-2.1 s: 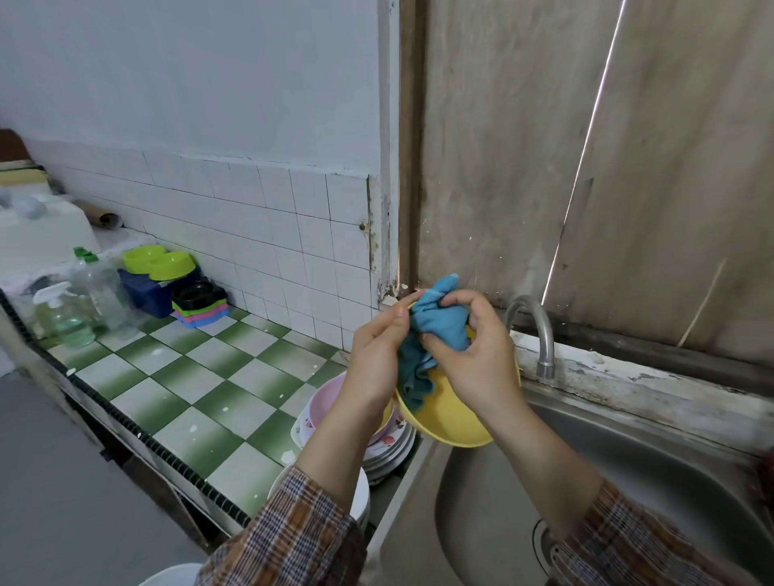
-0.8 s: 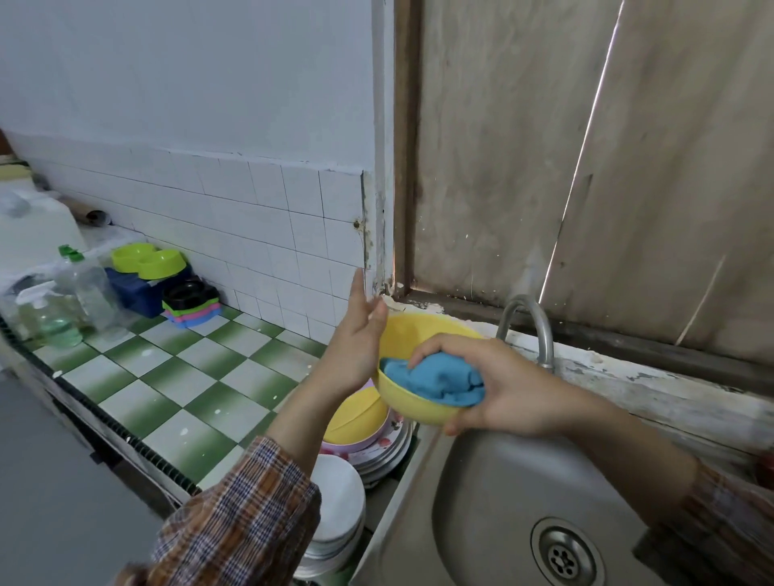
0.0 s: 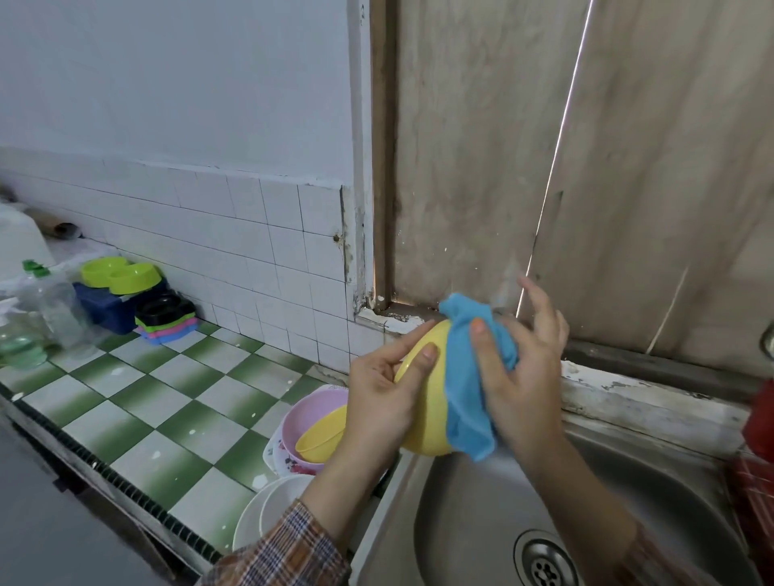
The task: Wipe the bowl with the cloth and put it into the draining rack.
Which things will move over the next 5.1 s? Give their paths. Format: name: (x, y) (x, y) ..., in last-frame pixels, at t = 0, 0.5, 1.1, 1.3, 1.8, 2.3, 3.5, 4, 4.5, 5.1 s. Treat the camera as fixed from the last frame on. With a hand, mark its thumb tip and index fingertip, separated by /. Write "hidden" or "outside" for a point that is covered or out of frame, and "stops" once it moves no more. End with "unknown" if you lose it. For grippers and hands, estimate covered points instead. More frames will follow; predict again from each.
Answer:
yellow plastic bowl: (438, 389) (439, 370) (400, 329) (388, 315) (406, 312) (424, 353) (449, 388) (402, 393) (401, 386) (398, 398)
blue cloth: (473, 372) (479, 355) (431, 375) (440, 375) (441, 384) (502, 344) (436, 334) (416, 388) (403, 434) (388, 435)
left hand: (435, 346)/(438, 323) (414, 327)/(415, 304) (362, 301)/(364, 281) (339, 285)/(341, 268) (341, 293)/(366, 287) (375, 297)/(384, 284) (406, 336)/(415, 304) (359, 327)/(386, 313) (357, 314)/(384, 302) (355, 326)/(381, 321)
right hand: (466, 323)/(466, 332) (470, 315)/(444, 298) (419, 375)/(419, 311) (444, 355)/(452, 290) (432, 374)/(479, 310) (481, 299)/(462, 286) (422, 325)/(439, 300) (440, 400)/(395, 412) (400, 452)/(365, 418) (376, 440)/(351, 409)

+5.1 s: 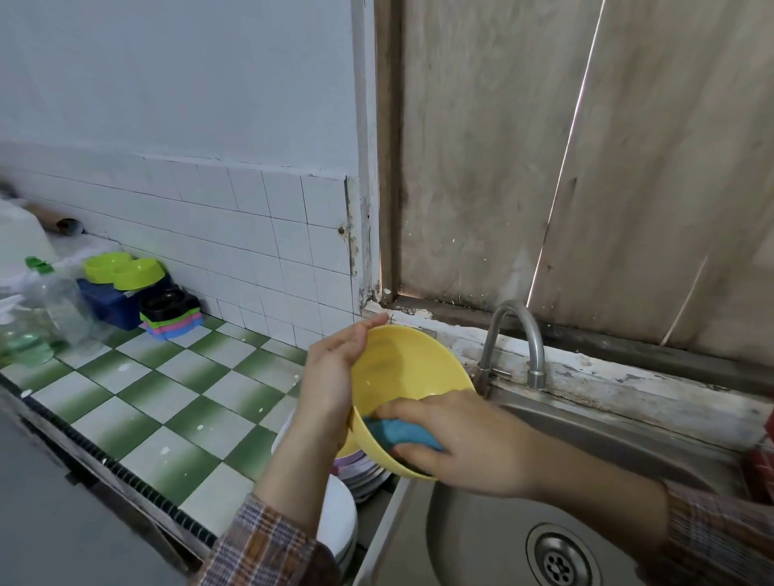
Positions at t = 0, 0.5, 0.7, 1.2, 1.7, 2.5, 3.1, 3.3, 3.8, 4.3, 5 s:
yellow plastic bowl: (411, 396) (418, 413) (417, 418) (442, 401) (424, 437) (456, 422) (444, 474) (420, 421) (469, 418) (411, 392) (393, 351)
blue cloth: (402, 435) (417, 421) (398, 413) (408, 393) (410, 388) (429, 418) (424, 406) (456, 454) (435, 381) (412, 428) (488, 325)
left hand: (365, 323)/(392, 317) (376, 351)/(393, 334) (375, 350)/(393, 333) (381, 343)/(400, 324) (399, 341)/(426, 337) (401, 342)/(428, 331) (419, 375)/(438, 383) (379, 338)/(409, 341) (407, 352)/(427, 335) (353, 328)/(381, 318) (370, 369)/(364, 333)
right hand: (389, 440)/(363, 408) (415, 399)/(397, 372) (378, 401)/(367, 370) (393, 390)/(383, 352) (423, 394)/(407, 412) (413, 384)/(402, 358) (451, 424)/(418, 435) (467, 462)/(430, 448) (429, 366)/(438, 343) (392, 479)/(383, 422) (444, 328)/(494, 292)

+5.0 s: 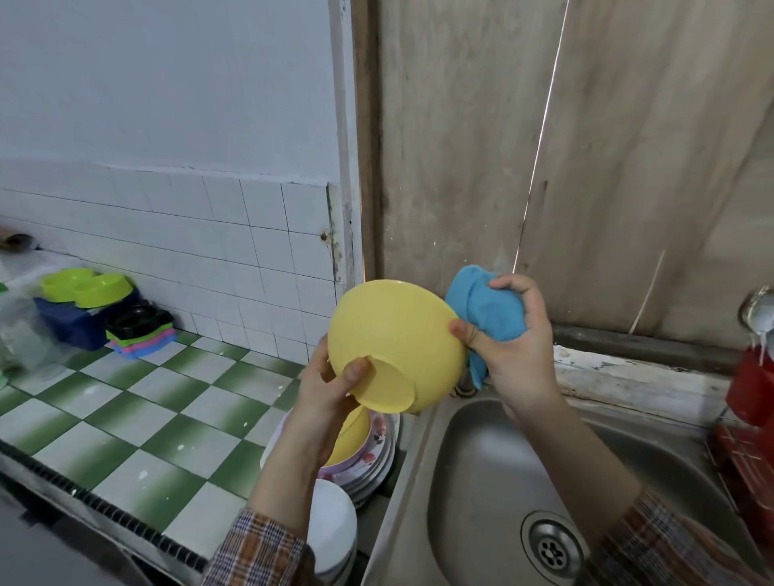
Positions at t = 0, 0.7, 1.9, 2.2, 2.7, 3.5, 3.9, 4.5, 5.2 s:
yellow plastic bowl: (395, 346) (446, 357) hidden hidden hidden hidden hidden hidden hidden
blue cloth: (487, 314) (524, 398) hidden hidden hidden outside outside outside (508, 503)
left hand: (377, 363)/(360, 333) (424, 332)/(400, 295) unknown
right hand: (447, 319)/(490, 283) (480, 413)/(516, 313) unknown

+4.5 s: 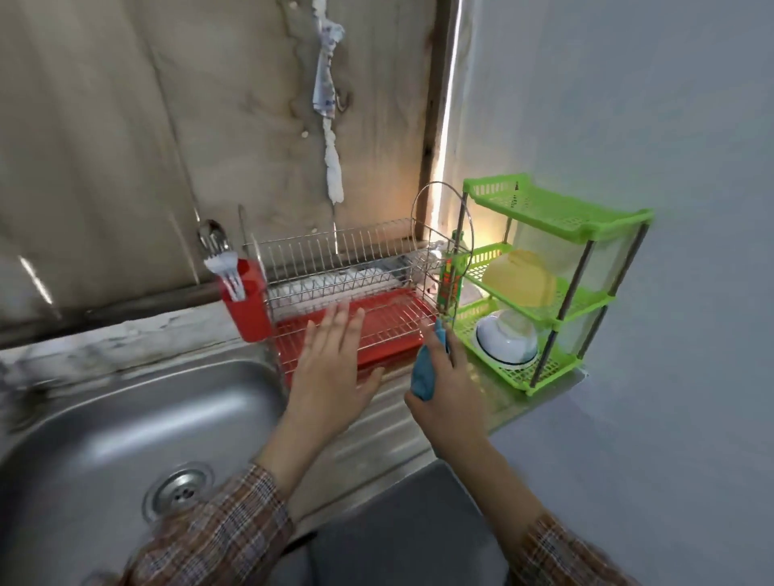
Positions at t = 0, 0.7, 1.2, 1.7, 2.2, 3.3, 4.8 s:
blue cloth: (427, 366) outside outside outside outside outside outside
left hand: (389, 360)/(357, 297) outside outside outside outside outside outside
right hand: (407, 391)/(419, 325) outside outside outside outside outside outside

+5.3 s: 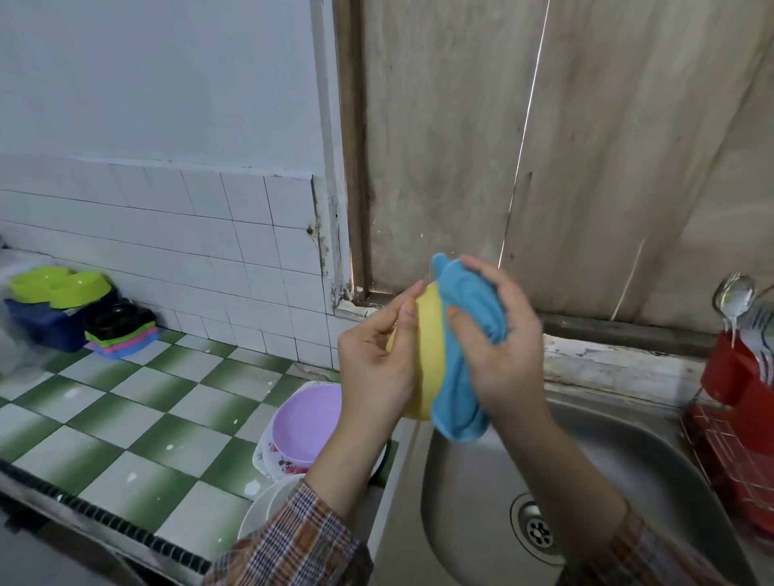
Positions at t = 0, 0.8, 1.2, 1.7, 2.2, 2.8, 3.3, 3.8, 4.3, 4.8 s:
blue cloth: (464, 344) (482, 361) (519, 333) (478, 337) (432, 363) (484, 364) (454, 361) (386, 333) (409, 353) (394, 381)
yellow plastic bowl: (426, 352) (423, 315) (440, 354) (426, 387) (377, 360) (411, 357) (398, 387) (422, 378) (418, 398) (417, 344)
left hand: (408, 301)/(424, 280) (368, 312)/(381, 298) (370, 289)/(397, 284) (398, 311)/(415, 321) (312, 326)/(330, 321) (334, 323)/(353, 320) (340, 321)/(378, 344) (369, 329)/(380, 296) (367, 314)/(396, 301) (348, 292)/(367, 272)
right hand: (448, 309)/(458, 260) (502, 329)/(501, 303) (484, 283)/(476, 295) (448, 301)/(425, 286) (426, 384)/(414, 338) (481, 319)/(466, 323) (441, 341)/(428, 335) (373, 335)/(373, 308) (418, 359)/(397, 376) (389, 397)/(356, 369)

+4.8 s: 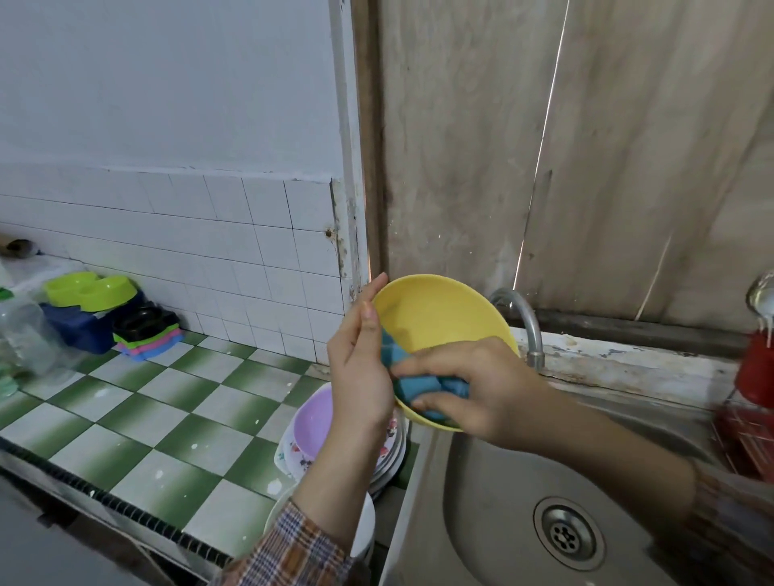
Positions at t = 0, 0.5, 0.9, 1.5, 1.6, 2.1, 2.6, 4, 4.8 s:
blue cloth: (420, 381) (429, 329) (449, 347) (428, 369) (439, 342) (430, 399) (448, 361) (439, 358) (408, 398)
yellow plastic bowl: (443, 344) (445, 349) (440, 358) (465, 376) (474, 397) (452, 369) (452, 412) (447, 430) (442, 401)
left hand: (374, 293)/(392, 274) (397, 282)/(420, 266) (396, 290)/(416, 278) (410, 313)/(426, 294) (415, 321)/(428, 301) (387, 312)/(402, 292) (400, 325)/(432, 320) (403, 342)/(432, 339) (380, 328)/(406, 320)
right hand: (415, 397)/(382, 369) (456, 344)/(413, 328) (451, 354)/(408, 333) (407, 367)/(409, 321) (422, 348)/(440, 302) (404, 401)/(385, 353) (457, 377)/(422, 377) (437, 389)/(416, 395) (385, 370)/(384, 343)

